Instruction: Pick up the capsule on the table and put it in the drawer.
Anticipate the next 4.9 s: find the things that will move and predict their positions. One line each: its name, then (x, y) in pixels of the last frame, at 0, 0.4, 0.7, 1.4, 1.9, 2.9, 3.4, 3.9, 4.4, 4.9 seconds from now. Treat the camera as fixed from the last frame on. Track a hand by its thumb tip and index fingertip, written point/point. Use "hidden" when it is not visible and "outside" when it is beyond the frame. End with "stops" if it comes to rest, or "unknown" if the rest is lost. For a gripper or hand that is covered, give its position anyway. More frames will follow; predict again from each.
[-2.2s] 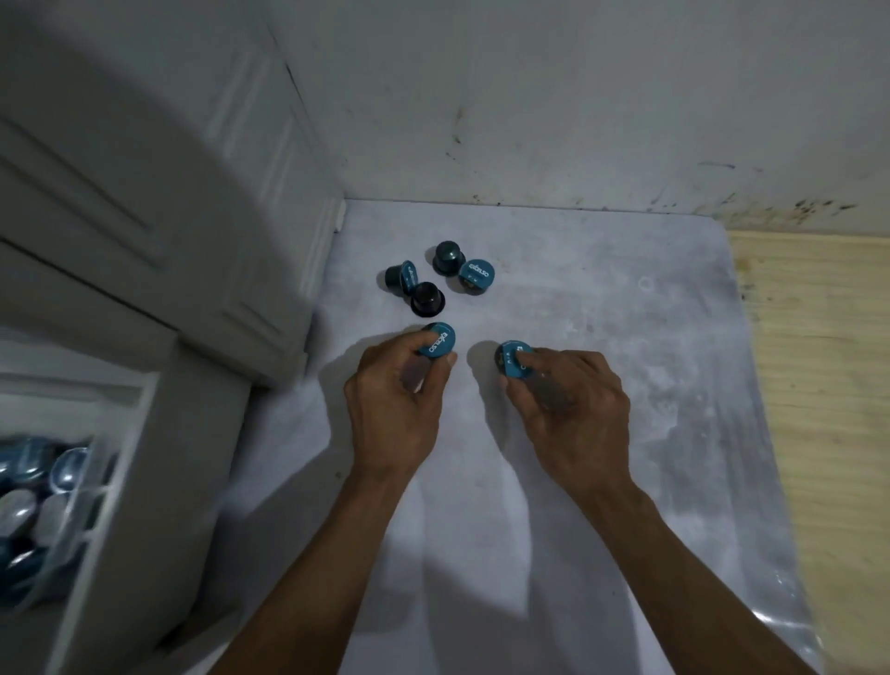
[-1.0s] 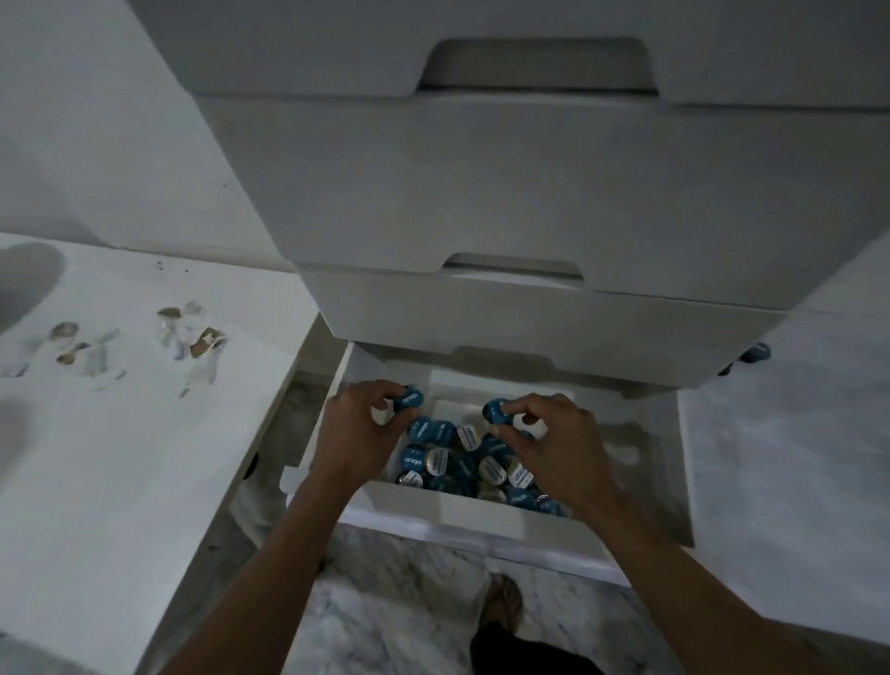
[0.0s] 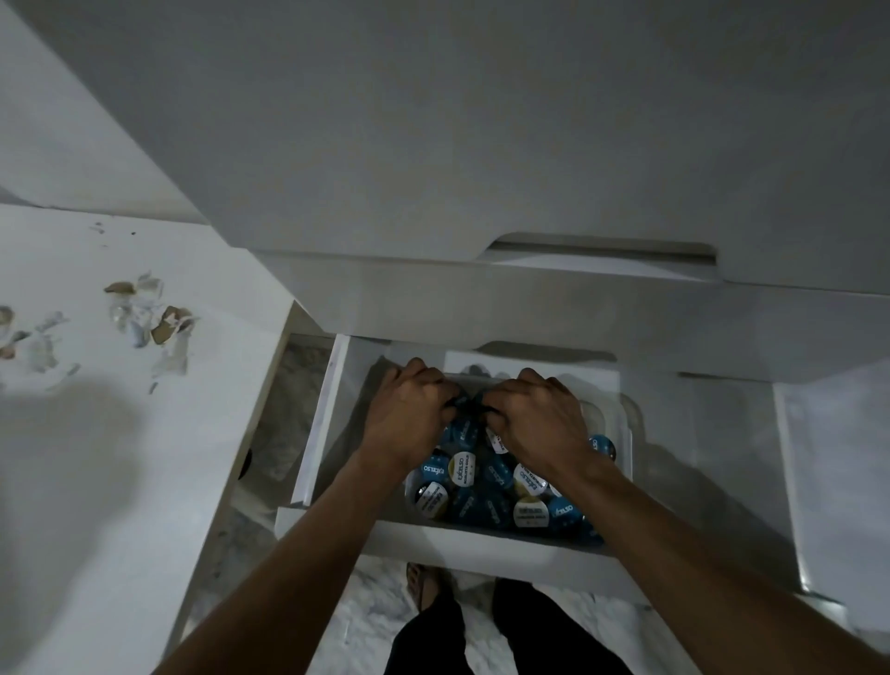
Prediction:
left hand: (455, 403)/(459, 392) (449, 403)/(453, 398) (440, 406)/(446, 406) (439, 406)/(439, 412) (438, 404)/(442, 398) (454, 397)/(452, 389) (455, 393)/(447, 385) (483, 445)/(467, 412) outside outside/(881, 322)
right hand: (495, 415)/(487, 413) (485, 410)/(484, 409) (487, 413)/(487, 408) (488, 405)/(487, 403) (489, 408)/(487, 405) (494, 407)/(485, 395) (509, 405)/(501, 393) (604, 471)/(631, 411) outside outside

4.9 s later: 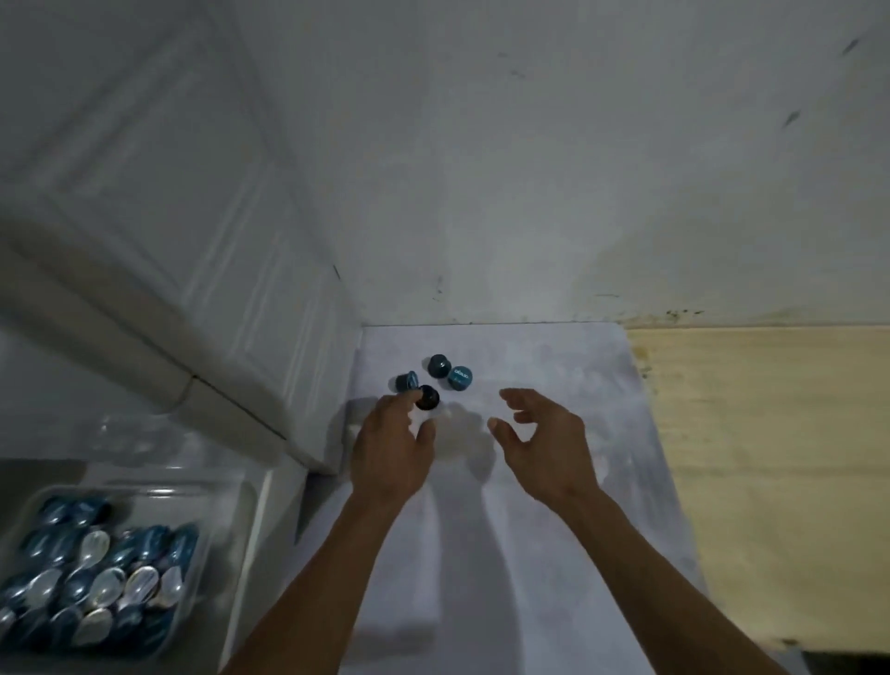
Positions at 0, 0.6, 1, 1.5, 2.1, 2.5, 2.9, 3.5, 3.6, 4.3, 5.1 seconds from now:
teal coffee capsule: (427, 398) (428, 403) (431, 405) (434, 418) (426, 422) (351, 451) outside (86, 504) (102, 503) (122, 511) (121, 506)
teal coffee capsule: (459, 377) (457, 381) (473, 405) (472, 417) (470, 422) (410, 436) (120, 569) (129, 506) (136, 503) (140, 509) (144, 505)
left hand: (432, 422)/(419, 394) (434, 406)/(424, 398) (433, 409)/(429, 402) (443, 428)/(430, 419) (435, 433)/(420, 421) (352, 473)/(335, 452) outside (65, 526)/(70, 505) (81, 523)/(89, 503) (106, 517)/(120, 503) (99, 518)/(106, 512)
right hand: (492, 419)/(503, 391) (454, 395)/(455, 379) (463, 407)/(468, 405) (464, 426)/(473, 413) (465, 435)/(474, 423) (400, 460)/(419, 434) (94, 615)/(111, 576) (115, 527)/(124, 504) (122, 522)/(131, 501) (134, 515)/(139, 511) (128, 514)/(147, 503)

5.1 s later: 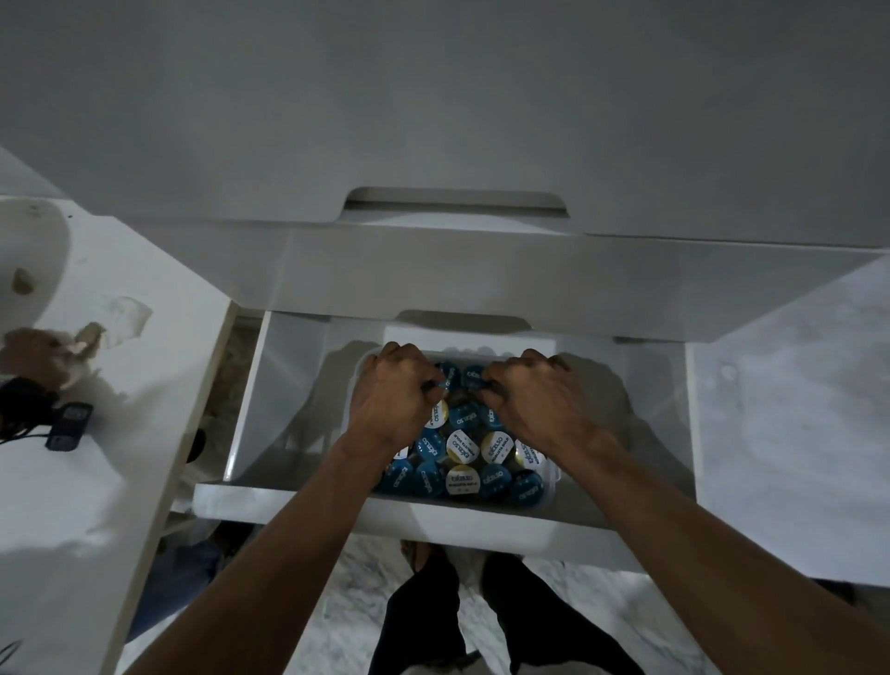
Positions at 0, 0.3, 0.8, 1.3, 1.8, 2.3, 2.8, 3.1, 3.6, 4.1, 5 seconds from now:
teal coffee capsule: (699, 283) (699, 283) (699, 283) (699, 283) (699, 283) (705, 281) (702, 282) (688, 278) (697, 278) (703, 277) (743, 411)
dark capsule with white lid: (731, 258) (731, 258) (731, 258) (731, 258) (731, 258) (731, 258) (739, 264) (742, 271) (773, 275) (779, 275) outside
left hand: (441, 385)/(441, 380) (447, 384)/(443, 383) (443, 396)/(425, 373) (653, 461)/(632, 420) outside (757, 270)/(730, 245) (732, 269)/(731, 275) (719, 266)/(698, 256) (735, 285)/(716, 270) (732, 285)/(718, 272) (775, 449)/(758, 419)
right hand: (480, 383)/(482, 375) (480, 384)/(482, 374) (501, 404)/(517, 373) (737, 466)/(757, 422) outside (774, 274)/(779, 228) (746, 268)/(749, 256) (748, 273)/(741, 251) (772, 275)/(780, 269) (784, 286)/(796, 274) outside

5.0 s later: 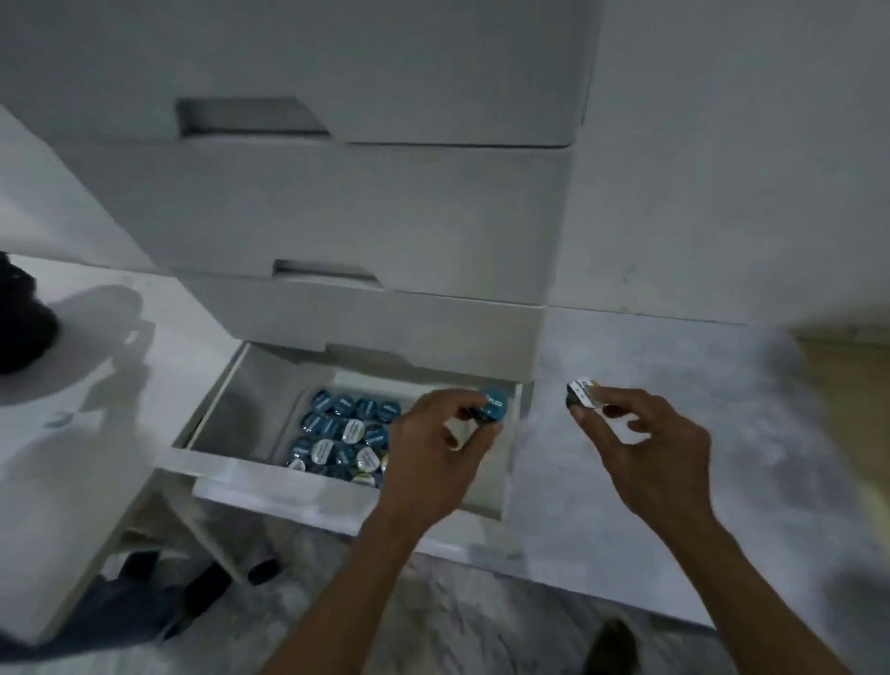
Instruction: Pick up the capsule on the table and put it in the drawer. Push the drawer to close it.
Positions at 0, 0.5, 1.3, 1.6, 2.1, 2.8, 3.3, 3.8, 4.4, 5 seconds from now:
teal coffee capsule: (489, 406) (363, 403) (405, 419) stops
dark capsule with white lid: (580, 394) (423, 420) (426, 415) (421, 417) (419, 415) (422, 418) stops
white plastic drawer: (348, 438) (348, 438) (348, 438) (348, 438) (348, 438) (348, 438) (348, 438) (348, 438) (348, 438) (390, 431)
left hand: (492, 424)/(483, 404) (355, 418)/(351, 402) (399, 422)/(408, 412) (398, 420)/(407, 414) (398, 415)/(404, 417) (394, 417)/(391, 428) (396, 416)/(399, 417) (372, 415)/(376, 400) (238, 508)/(228, 443) (270, 486)/(238, 433)
right hand: (580, 415)/(594, 390) (417, 440)/(423, 420) (424, 423)/(427, 413) (420, 424)/(422, 412) (423, 420)/(420, 415) (417, 421)/(415, 423) (419, 419)/(419, 419) (402, 419)/(407, 401) (291, 536)/(334, 485) (351, 507)/(386, 472)

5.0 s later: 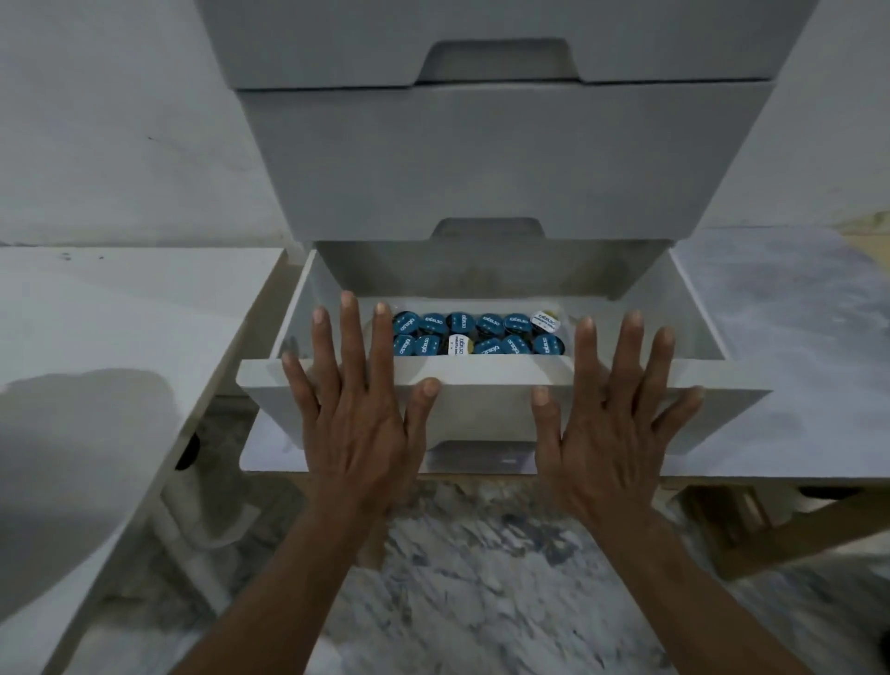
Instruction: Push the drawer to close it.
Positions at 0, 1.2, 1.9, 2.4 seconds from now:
white plastic drawer: (498, 348) (493, 287) (492, 290) (495, 278)
left hand: (427, 379)/(375, 309) (439, 257)/(388, 204) (436, 261)/(393, 209) (441, 245)/(385, 197)
right hand: (544, 387)/(597, 324) (529, 257)/(569, 203) (521, 259)/(556, 203) (520, 248)/(555, 201)

